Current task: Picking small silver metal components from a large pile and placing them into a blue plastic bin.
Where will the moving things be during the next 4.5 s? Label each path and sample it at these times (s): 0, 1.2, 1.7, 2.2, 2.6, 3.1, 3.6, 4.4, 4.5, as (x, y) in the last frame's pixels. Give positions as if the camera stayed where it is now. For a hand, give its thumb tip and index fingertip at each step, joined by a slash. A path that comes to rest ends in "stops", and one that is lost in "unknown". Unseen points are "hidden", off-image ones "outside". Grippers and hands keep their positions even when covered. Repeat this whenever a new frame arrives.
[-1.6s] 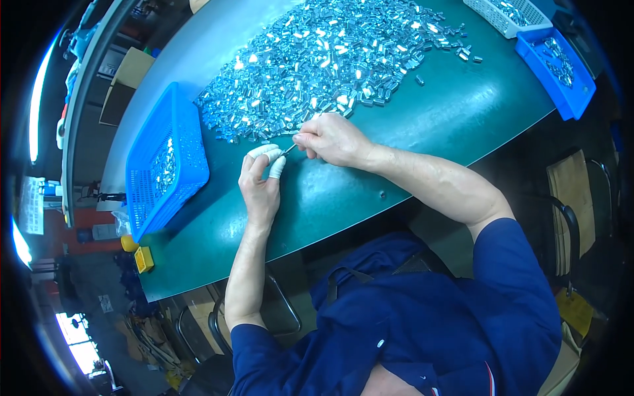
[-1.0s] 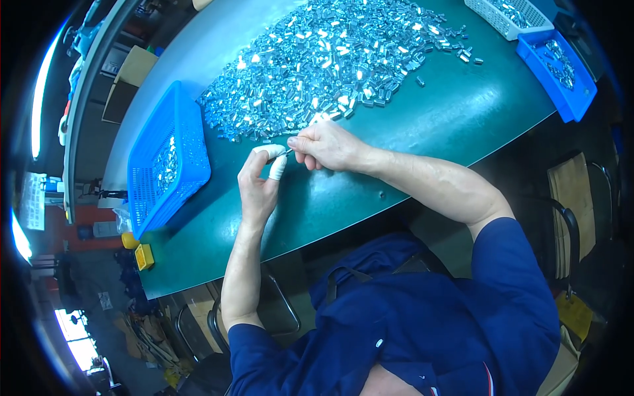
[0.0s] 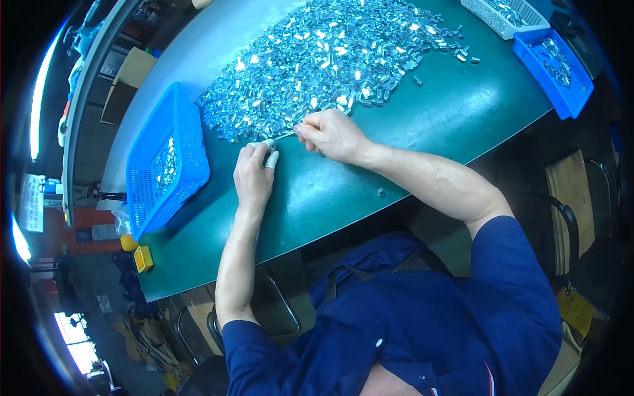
thin metal rod: (285, 136) (287, 152) (284, 120) (284, 132) (286, 140) (286, 144) (288, 150) (287, 133) (287, 146)
small silver metal sleeve: hidden hidden (267, 142) (267, 142) (269, 150) (277, 151) (285, 153) hidden hidden
left hand: (274, 155)/(270, 145) (285, 159)/(280, 152) (170, 161)/(161, 155) (273, 160)/(264, 153) (266, 157)/(264, 149) (276, 160)/(273, 152) (287, 161)/(283, 153) (220, 168)/(215, 164) (195, 166)/(190, 162)
right hand: (297, 129)/(306, 143) (290, 144)/(303, 164) (297, 114)/(302, 131) (296, 125)/(301, 140) (295, 134)/(302, 140) (296, 137)/(302, 141) (289, 143)/(301, 153) (297, 122)/(309, 148) (294, 130)/(308, 153)

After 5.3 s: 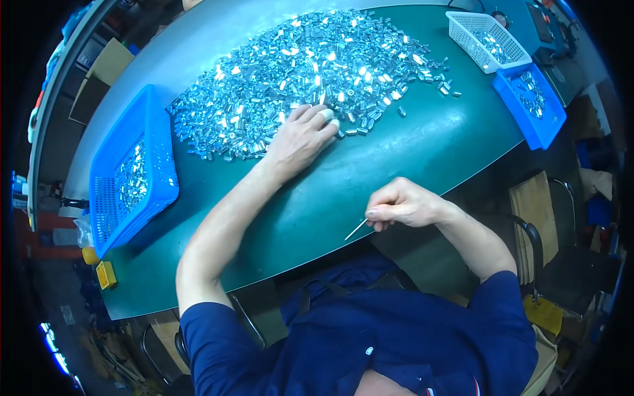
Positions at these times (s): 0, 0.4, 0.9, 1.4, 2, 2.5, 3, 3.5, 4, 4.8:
thin metal rod: (357, 229) (374, 153) (442, 126) (432, 132) (389, 151) (271, 198) (271, 211) (277, 216) (275, 222) (266, 206)
small silver metal sleeve: hidden hidden hidden hidden hidden (259, 206) (260, 220) (267, 223) (267, 227) hidden
left hand: (333, 140)/(336, 126) (283, 158)/(286, 144) (424, 126)/(426, 98) (358, 136)/(364, 127) (298, 161)/(299, 152) (261, 213)/(253, 204) (268, 225)/(259, 212) (271, 227)/(264, 219) (274, 230)/(264, 224) (218, 196)/(215, 186)
right hand: (366, 212)/(370, 224) (392, 152)/(387, 159) (457, 134)/(445, 138) (448, 137)/(438, 142) (407, 150)/(400, 155) (286, 191)/(287, 192) (280, 203)/(283, 208) (280, 220)/(288, 220) (280, 212)/(293, 222) (279, 192)/(288, 203)

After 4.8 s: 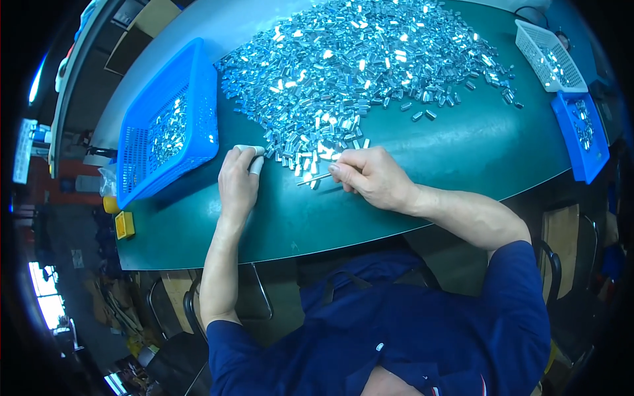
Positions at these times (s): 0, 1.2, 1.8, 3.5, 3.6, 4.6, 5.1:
thin metal rod: (315, 179) (316, 181) (314, 186) (313, 176) (315, 178) (312, 155) (308, 169)
small silver metal sleeve: (263, 154) (301, 185) (307, 187) hidden hidden hidden hidden
left hand: (261, 159)/(260, 148) (298, 192)/(292, 180) (305, 194)/(299, 183) (304, 185)/(295, 175) (306, 186)/(298, 175) (223, 137)/(214, 123) (274, 167)/(275, 154)
right hand: (332, 167)/(339, 180) (330, 174)/(336, 177) (325, 181)/(335, 193) (330, 169)/(335, 177) (330, 170)/(336, 180) (332, 154)/(334, 165) (328, 166)/(333, 170)

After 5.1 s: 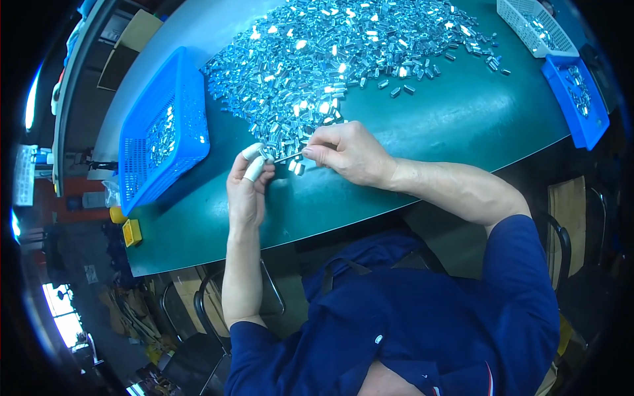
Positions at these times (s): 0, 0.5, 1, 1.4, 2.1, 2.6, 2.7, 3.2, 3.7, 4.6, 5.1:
thin metal rod: (288, 157) (293, 156) (298, 164) (303, 163) (304, 136) (300, 146) (299, 141) (295, 157) (285, 154) (318, 158) (317, 145)
small silver metal sleeve: (266, 155) (280, 161) (288, 169) (294, 168) hidden hidden hidden hidden hidden hidden hidden
small silver metal sleeve: hidden hidden hidden hidden hidden (250, 129) (256, 136) (261, 156) (274, 164) hidden hidden
left hand: (260, 160)/(261, 148) (284, 168)/(279, 159) (291, 176)/(292, 163) (296, 176)/(299, 166) (224, 168)/(223, 161) (248, 136)/(244, 126) (252, 142)/(248, 132) (255, 162)/(251, 152) (276, 174)/(270, 163) (313, 171)/(307, 164) (285, 173)/(280, 166)
right hand: (306, 152)/(314, 155) (308, 149)/(310, 148) (307, 150)/(317, 160) (308, 153)/(323, 168) (318, 119)/(329, 142) (312, 126)/(323, 149) (313, 125)/(324, 148) (308, 138)/(320, 158) (304, 143)/(312, 149) (324, 145)/(331, 156) (328, 130)/(344, 152)

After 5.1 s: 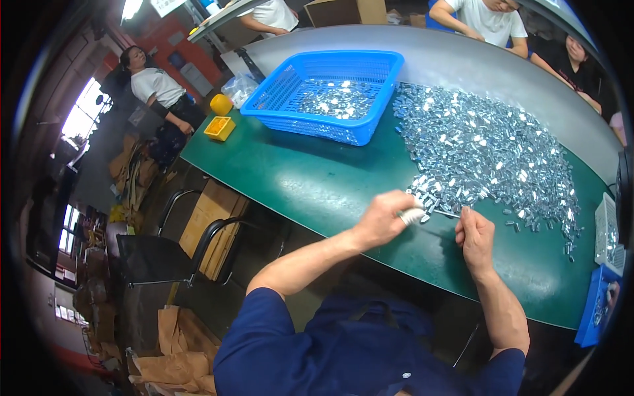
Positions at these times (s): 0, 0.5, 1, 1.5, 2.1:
thin metal rod: (447, 213) (443, 205) (439, 215) (434, 217) (442, 218)
small silver metal sleeve: hidden hidden (397, 194) (420, 211) (430, 215)
left hand: (418, 212)/(417, 204) (389, 184)/(391, 171) (400, 201)/(399, 193) (423, 201)/(427, 199) (430, 215)/(428, 214)
right hand: (463, 210)/(457, 232) (461, 201)/(453, 220) (455, 213)/(449, 231) (452, 216)/(447, 228) (451, 217)/(447, 224)

